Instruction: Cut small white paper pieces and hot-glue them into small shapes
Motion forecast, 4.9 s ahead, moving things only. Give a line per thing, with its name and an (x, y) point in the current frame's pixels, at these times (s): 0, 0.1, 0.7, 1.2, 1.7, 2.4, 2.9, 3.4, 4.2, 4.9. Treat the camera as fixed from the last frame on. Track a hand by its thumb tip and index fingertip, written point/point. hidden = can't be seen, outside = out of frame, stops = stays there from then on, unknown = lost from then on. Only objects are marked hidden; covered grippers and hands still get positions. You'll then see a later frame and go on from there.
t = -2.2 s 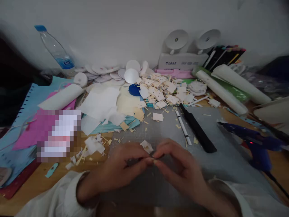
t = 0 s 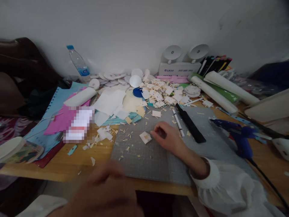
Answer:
blue hot glue gun: (237, 134) (237, 134) (237, 134) (237, 134) (237, 134) (237, 134) (237, 134) (212, 132) (177, 130) (174, 133)
right hand: (153, 132)/(157, 133) (150, 137)/(153, 137) (151, 134)/(150, 136) (150, 134)/(149, 135) (148, 135)/(148, 136) (161, 133)/(157, 130) unknown

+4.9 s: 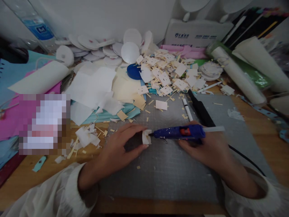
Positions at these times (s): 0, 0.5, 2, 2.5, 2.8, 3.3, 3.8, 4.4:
small white paper piece with tan patch: (147, 137) (147, 137) (146, 136) (145, 138) (144, 139) (137, 130) (149, 147) (154, 156)
blue hot glue gun: (185, 133) (187, 136) (265, 119) (273, 131) (276, 136) stops
left hand: (145, 145)/(148, 129) (145, 144)/(148, 129) (143, 144)/(146, 128) (143, 151)/(142, 128) (143, 154)/(140, 131) (137, 144)/(132, 123) (147, 162)/(148, 136) (148, 166)/(153, 146)
right hand: (181, 135)/(181, 131) (183, 137)/(185, 136) (217, 122)/(227, 122) unknown

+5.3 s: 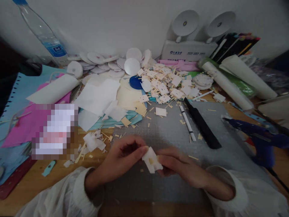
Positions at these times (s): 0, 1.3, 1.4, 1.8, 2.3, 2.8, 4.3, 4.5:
small white paper piece with tan patch: (152, 160) (149, 158) (149, 157) (149, 149) (151, 149) (151, 153) (147, 138) (146, 137)
left hand: (148, 149)/(145, 155) (150, 150)/(151, 159) (150, 149)/(151, 158) (148, 148)/(150, 144) (151, 162)/(153, 144) (149, 159)/(153, 147) (145, 148)/(147, 137) (144, 146)/(146, 135)
right hand: (157, 155)/(161, 174) (152, 158)/(156, 170) (153, 157)/(157, 168) (153, 152)/(153, 146) (159, 151)/(158, 144) (154, 161)/(157, 152) unknown

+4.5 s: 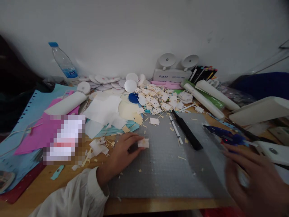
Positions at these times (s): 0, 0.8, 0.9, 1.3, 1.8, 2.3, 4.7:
small white paper rectangle: (154, 121) (156, 134) (151, 143) (148, 155) (145, 155) stops
plain white paper sheet: (103, 108) (103, 108) (103, 108) (103, 108) (103, 108) (103, 108) (97, 102)
left hand: (142, 148)/(143, 139) (139, 148)/(140, 136) (142, 154)/(142, 136) (147, 162)/(148, 151) (131, 143)/(128, 150) (119, 167)/(121, 179) (112, 112)/(109, 103)

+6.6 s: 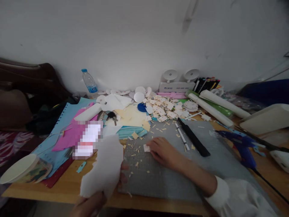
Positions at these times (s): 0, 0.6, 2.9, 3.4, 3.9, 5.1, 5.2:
small white paper piece with tan patch: (147, 148) (146, 141) (155, 133) (158, 134) stops
small white paper rectangle: (154, 158) (154, 158) (160, 135) (165, 134) stops
black utility knife: (194, 139) (194, 139) (194, 139) (192, 136) (203, 121) (159, 162) (159, 163)
torn white paper with black scribbles: (103, 168) (170, 196) (156, 192) (145, 157) (143, 154) (134, 153) (134, 153)
left hand: (112, 193)/(121, 171) (146, 188)/(161, 185) (146, 206)/(143, 173) (143, 166)/(138, 146) (140, 155)/(140, 149) (153, 148)/(155, 148) (154, 148)/(154, 149)
right hand: (153, 151)/(147, 147) (172, 159)/(163, 155) (157, 138)/(154, 131) (188, 136)/(191, 132) (204, 122)/(200, 123) (168, 173)/(159, 149) (168, 172)/(159, 152)

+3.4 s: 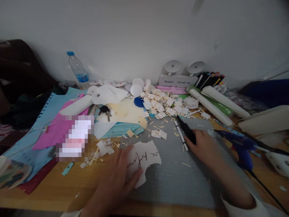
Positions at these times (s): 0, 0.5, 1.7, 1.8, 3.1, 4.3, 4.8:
black utility knife: (191, 135) (206, 121) (158, 170) (157, 171) (129, 157) (129, 173) (177, 163)
torn white paper with black scribbles: (141, 161) (138, 157) (127, 157) (127, 157) (127, 157) (127, 157) (136, 152)
left hand: (138, 170)/(133, 147) (135, 157)/(135, 149) (151, 152)/(152, 151) (152, 154)/(151, 152) (130, 149)/(128, 148) (131, 164)/(125, 159) (139, 153)/(136, 142)
right hand: (187, 135)/(189, 131) (208, 123)/(202, 122) (166, 182)/(158, 155) (166, 181)/(158, 158) unknown

